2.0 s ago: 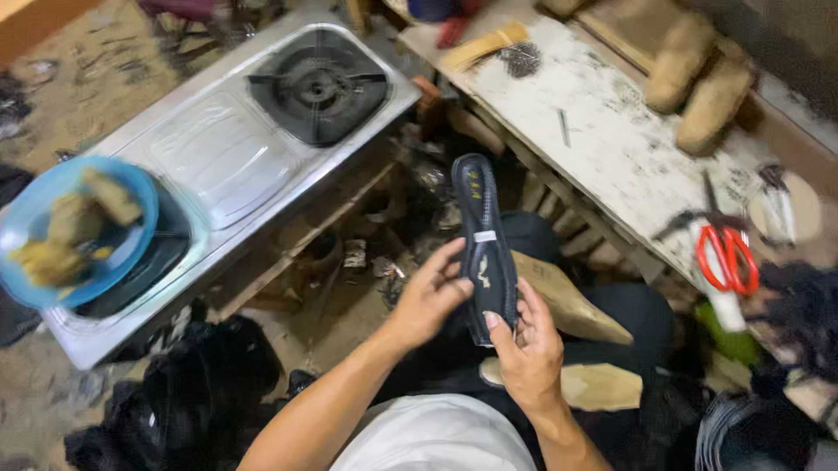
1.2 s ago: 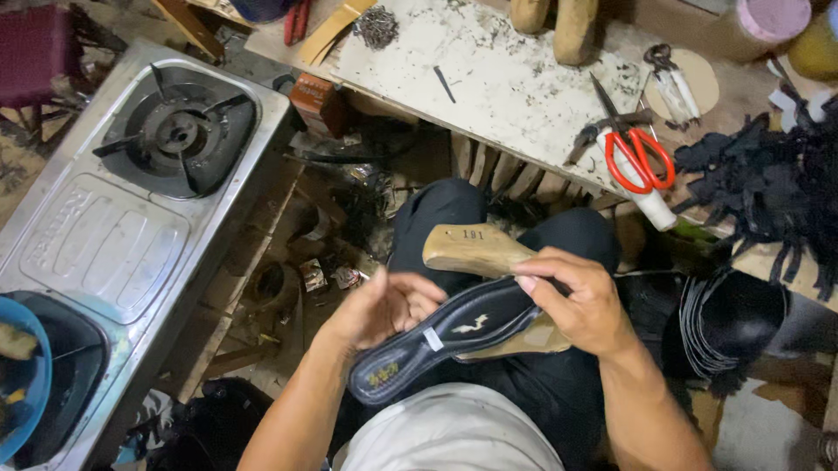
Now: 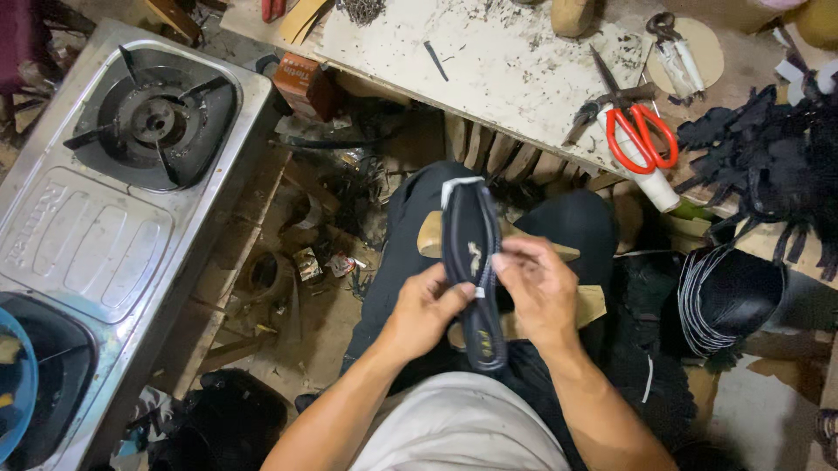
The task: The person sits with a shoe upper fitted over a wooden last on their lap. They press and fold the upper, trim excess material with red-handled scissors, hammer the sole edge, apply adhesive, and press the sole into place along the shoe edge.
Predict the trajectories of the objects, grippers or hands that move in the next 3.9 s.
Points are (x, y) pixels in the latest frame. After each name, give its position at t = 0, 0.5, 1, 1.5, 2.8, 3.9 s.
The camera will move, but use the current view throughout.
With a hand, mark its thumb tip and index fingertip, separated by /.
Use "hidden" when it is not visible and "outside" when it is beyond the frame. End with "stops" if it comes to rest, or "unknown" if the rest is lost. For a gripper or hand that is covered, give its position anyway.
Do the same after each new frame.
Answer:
black insole with torn patch: (473, 272) (471, 311) (458, 255) (469, 264) (482, 281) (480, 282)
left hand: (470, 288)/(476, 276) (466, 309)/(489, 269) (438, 256)/(445, 230) (463, 272)/(462, 240) (471, 292)/(476, 256) (466, 294)/(475, 261)
right hand: (502, 261)/(506, 248) (526, 266)/(535, 230) (540, 261)/(552, 241) (503, 273)/(503, 253) (517, 275)/(522, 264) (518, 272)/(522, 262)

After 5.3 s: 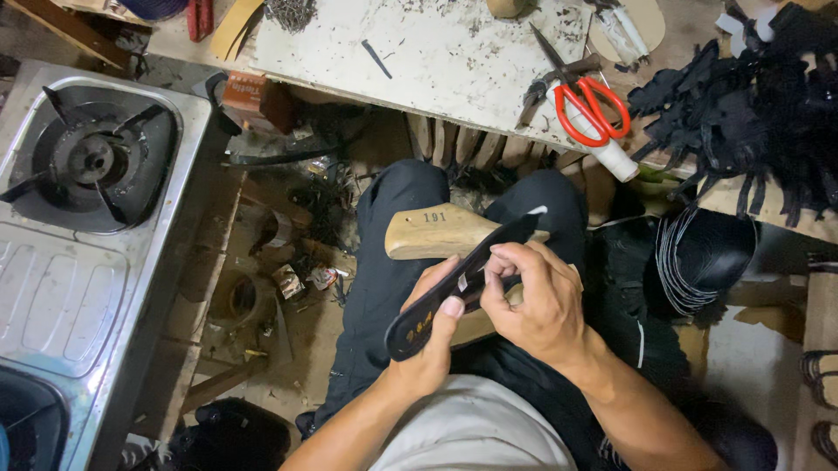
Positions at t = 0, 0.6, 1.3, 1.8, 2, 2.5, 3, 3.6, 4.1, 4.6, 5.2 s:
black insole with torn patch: (461, 283) (456, 280) (452, 277) (455, 283) (454, 283) (456, 286) (458, 287) (457, 287) (454, 285) (464, 252) (467, 250)
left hand: (455, 303)/(456, 264) (444, 295)/(453, 265) (435, 284)/(449, 259) (432, 273)/(449, 262) (431, 271)/(452, 266) (433, 270)/(455, 266) (433, 274)/(454, 267) (425, 266)/(448, 267) (423, 262)/(448, 267) (462, 296)/(469, 261) (474, 314)/(481, 263)
right hand: (491, 273)/(500, 245) (503, 270)/(516, 242) (511, 257)/(525, 239) (490, 288)/(491, 274) (488, 295)/(493, 278) (490, 296)/(495, 282) (489, 295)/(495, 282) (495, 301)/(492, 282) (492, 304)/(492, 283) (493, 277)/(490, 261) (485, 289)/(479, 266)

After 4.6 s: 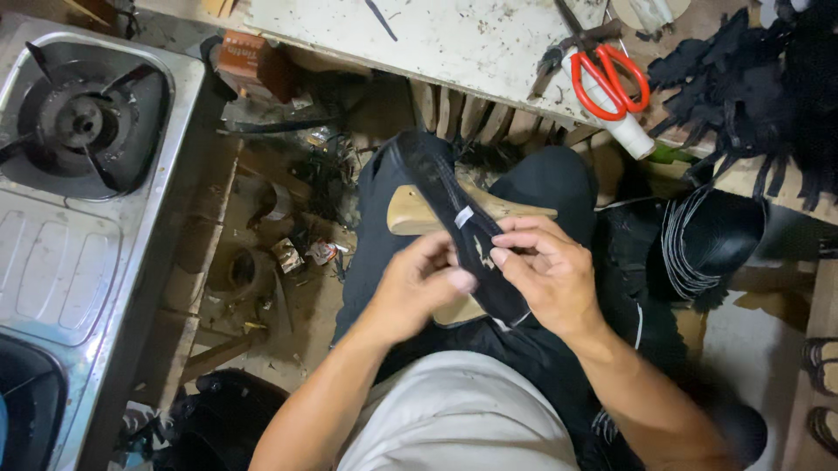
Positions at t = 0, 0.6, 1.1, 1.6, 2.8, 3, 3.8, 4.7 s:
black insole with torn patch: (467, 229) (471, 227) (479, 232) (485, 243) (488, 253) (488, 255) (491, 260) (491, 265)
left hand: (464, 274)/(472, 239) (475, 293)/(484, 241) (477, 304)/(491, 242) (473, 308)/(493, 241) (465, 319)/(497, 255) (462, 322)/(498, 261) (460, 325)/(502, 266) (459, 327)/(501, 273)
right hand: (496, 255)/(494, 240) (488, 268)/(483, 244) (493, 283)/(481, 255) (503, 275)/(509, 261) (497, 290)/(502, 270) (495, 297)/(501, 275) (496, 295)/(498, 278) (496, 300)/(499, 284)

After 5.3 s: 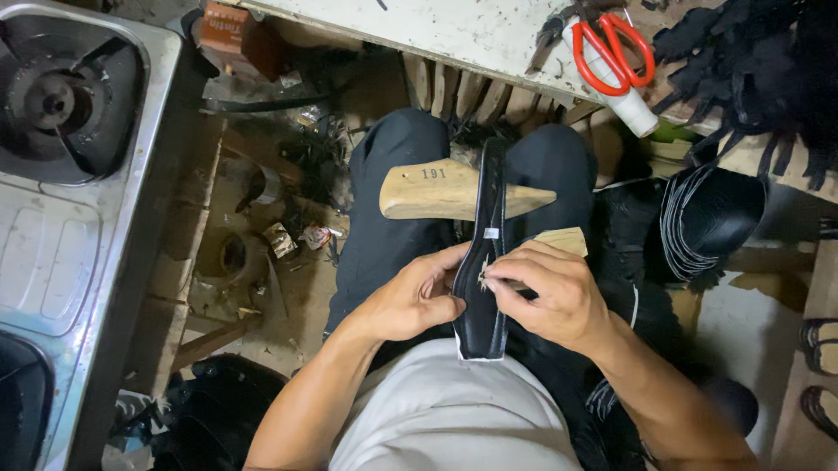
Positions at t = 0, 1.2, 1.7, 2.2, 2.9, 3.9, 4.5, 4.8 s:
black insole with torn patch: (487, 249) (496, 245) (489, 233) (658, 249) (516, 330) (583, 252) (609, 284) (614, 274)
black insole with tan underside: (560, 242) (560, 242) (560, 242) (516, 266) (475, 213) (467, 275) (538, 287) (538, 304)
left hand: (455, 310)/(496, 257) (462, 306)/(496, 244) (470, 293)/(494, 253) (461, 299)/(463, 257) (436, 253)/(458, 261) (417, 278)/(434, 255) (497, 292)/(479, 274) (480, 297)/(493, 284)
right hand: (492, 283)/(494, 269) (504, 287)/(505, 281) (531, 257)/(546, 220) (652, 247)/(661, 229) (506, 359)/(499, 325) (565, 282)/(587, 236) (591, 311)/(610, 266) (599, 304)/(619, 259)

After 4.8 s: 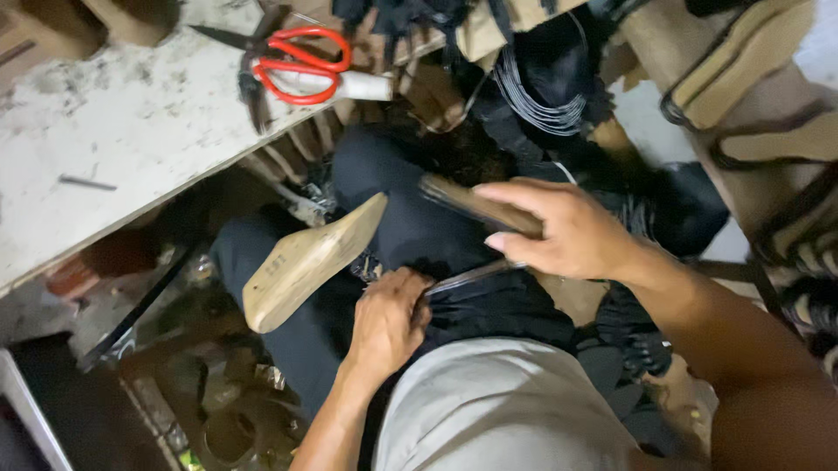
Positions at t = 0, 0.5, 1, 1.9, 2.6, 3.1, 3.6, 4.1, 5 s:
black insole with torn patch: (487, 209) (477, 250) hidden hidden hidden hidden hidden hidden hidden
black insole with tan underside: (465, 276) (472, 274) (437, 264) (371, 244) (337, 261) (346, 261) (347, 294) (339, 313) (329, 260)
wooden shoe last marked 191: (312, 263) (312, 263) (318, 255) (310, 278) (297, 287) (312, 283) (320, 281) (315, 298) (312, 272)
left hand: (425, 307)/(425, 288) (406, 308)/(399, 285) (329, 280)/(326, 236) (326, 307)/(273, 271) (328, 307)/(271, 270) (317, 282)/(291, 265) (303, 339)/(276, 323) (291, 362)/(270, 335) (302, 282)/(277, 270)
right hand: (497, 243)/(482, 193) (521, 288)/(480, 228) (699, 172)/(733, 118) (380, 266)/(350, 244) (348, 289)/(321, 271) (352, 291)/(312, 280) (411, 240)/(396, 190) (406, 260)/(392, 222) (353, 280)/(333, 261)

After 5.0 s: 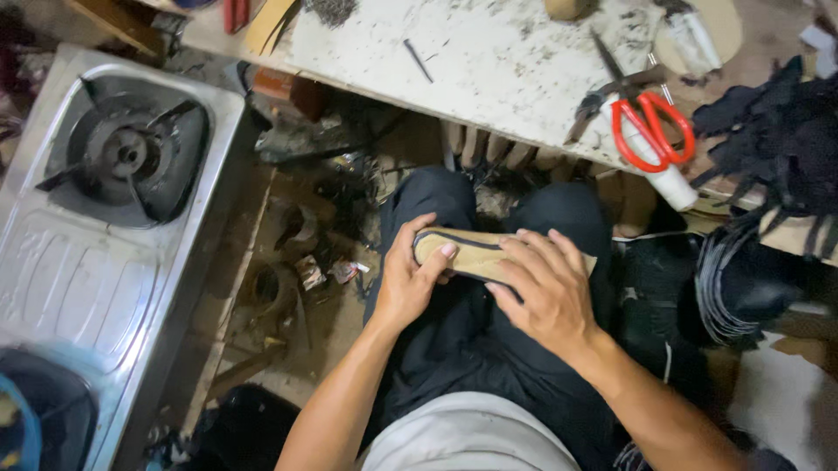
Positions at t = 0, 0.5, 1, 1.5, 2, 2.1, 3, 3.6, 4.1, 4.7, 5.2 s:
black insole with tan underside: (498, 259) (496, 257) (519, 263) (517, 259) (526, 258) (526, 259) (518, 258) (515, 258) (514, 257) (502, 257) (510, 257)
wooden shoe last marked 191: (484, 258) (489, 250) (509, 259) (506, 247) (513, 247) (514, 245) (510, 263) (503, 272) (503, 272) (491, 270) (495, 266)
red-handled scissors: (643, 115) (643, 115) (643, 115) (643, 115) (643, 115) (643, 115) (643, 115) (643, 115) (643, 115) (643, 115) (680, 89)
clump of small nails: (333, 8) (333, 8) (333, 8) (349, 18) (370, 37) (369, 39) (360, 37) stops
left hand: (448, 248)/(434, 220) (446, 242)/(436, 218) (464, 246)/(453, 225) (467, 246)/(454, 224) (471, 244)/(458, 222) (472, 244)/(459, 220) (464, 238)/(454, 217) (457, 237)/(452, 216) (455, 240)/(450, 216) (448, 238)/(441, 216) (455, 233)/(445, 212)
right hand: (491, 287)/(497, 262) (603, 76)/(611, 63) (393, 36)/(394, 22) (365, 43)/(363, 31) (386, 21)/(385, 12) (379, 20)/(377, 11) (433, 201)/(439, 200) (438, 232)/(449, 228) (437, 237)/(443, 233) (451, 220)/(449, 208) (651, 104)/(673, 82)

